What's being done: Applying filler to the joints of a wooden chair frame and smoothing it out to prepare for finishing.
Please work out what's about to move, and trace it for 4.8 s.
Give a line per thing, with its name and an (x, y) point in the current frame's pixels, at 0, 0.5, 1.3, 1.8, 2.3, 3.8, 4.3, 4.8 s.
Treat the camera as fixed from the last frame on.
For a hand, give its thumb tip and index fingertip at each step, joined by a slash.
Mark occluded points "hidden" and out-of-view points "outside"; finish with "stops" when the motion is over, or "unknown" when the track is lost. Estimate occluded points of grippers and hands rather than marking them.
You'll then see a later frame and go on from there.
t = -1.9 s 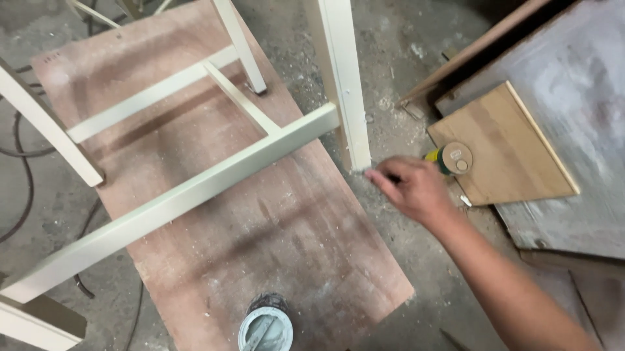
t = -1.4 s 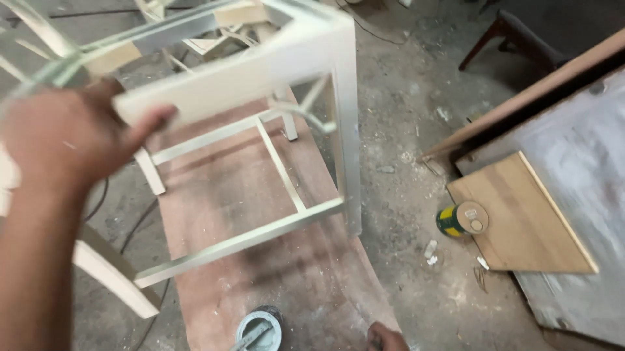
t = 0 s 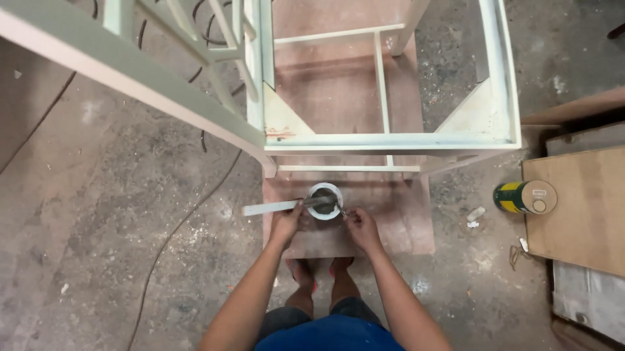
white wooden chair frame: (382, 88) (382, 88) (382, 88) (382, 88) (382, 88) (399, 88) stops
thin metal filler spatula: (347, 214) (340, 209) (348, 221) (337, 226) (338, 222) (447, 208) (457, 205) (468, 185)
long wooden stir stick: (288, 205) (294, 233) (266, 254) (264, 257) (266, 256) (294, 225) stops
left hand: (307, 206)/(297, 204) (309, 222)/(310, 222) (278, 242)/(286, 238) (270, 247)/(279, 242) (276, 247)/(283, 241) (387, 146)/(367, 130) (393, 155)/(373, 146) (383, 159)/(369, 151)
right hand: (344, 220)/(346, 216) (342, 214)/(338, 207) (344, 220)/(344, 216) (333, 223)/(331, 218) (335, 222)/(333, 216) (451, 193)/(449, 195) (459, 183)/(454, 185) (466, 189)/(465, 176)

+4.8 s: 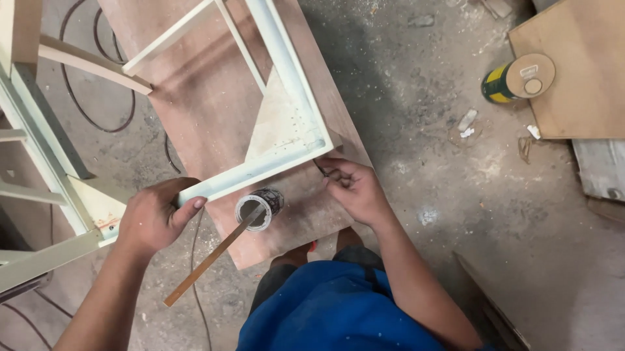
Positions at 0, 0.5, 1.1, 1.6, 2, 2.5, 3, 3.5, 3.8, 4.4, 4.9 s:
white wooden chair frame: (250, 62) (250, 63) (252, 63) (252, 65) (248, 66) (242, 78) (244, 74) (245, 73) (242, 75) (229, 82) (221, 85)
thin metal filler spatula: (327, 175) (324, 183) (328, 180) (333, 179) (332, 187) (319, 180) (320, 179) (326, 176) (326, 185) (315, 179) (309, 190)
left hand: (207, 199)/(204, 186) (206, 201)/(205, 188) (208, 199)/(206, 187) (207, 201)/(207, 188) (207, 201)/(206, 189) (201, 199)/(199, 190) (204, 198)/(201, 188) (205, 197)/(202, 187) (204, 199)/(200, 189) (197, 202)/(189, 196) (186, 203)/(184, 198)
right hand: (325, 182)/(321, 165) (316, 182)/(308, 168) (316, 183)/(305, 172) (320, 183)/(310, 178) (319, 187)/(308, 180) (312, 181)/(308, 172) (314, 179)/(317, 192) (319, 180)/(324, 197) (317, 192)/(314, 181) (310, 185)/(313, 173) (307, 181)/(311, 169)

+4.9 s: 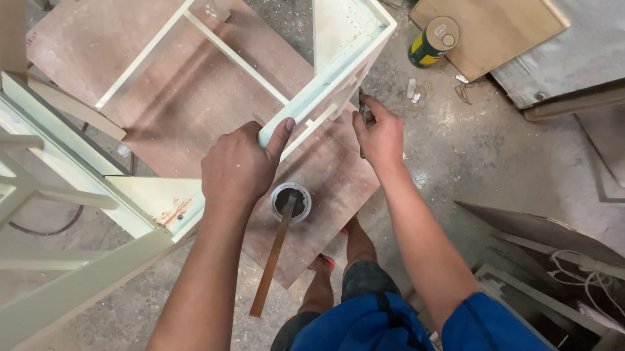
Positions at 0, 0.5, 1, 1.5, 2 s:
thin metal filler spatula: (363, 121) (356, 120) (350, 117) (353, 119) (358, 122)

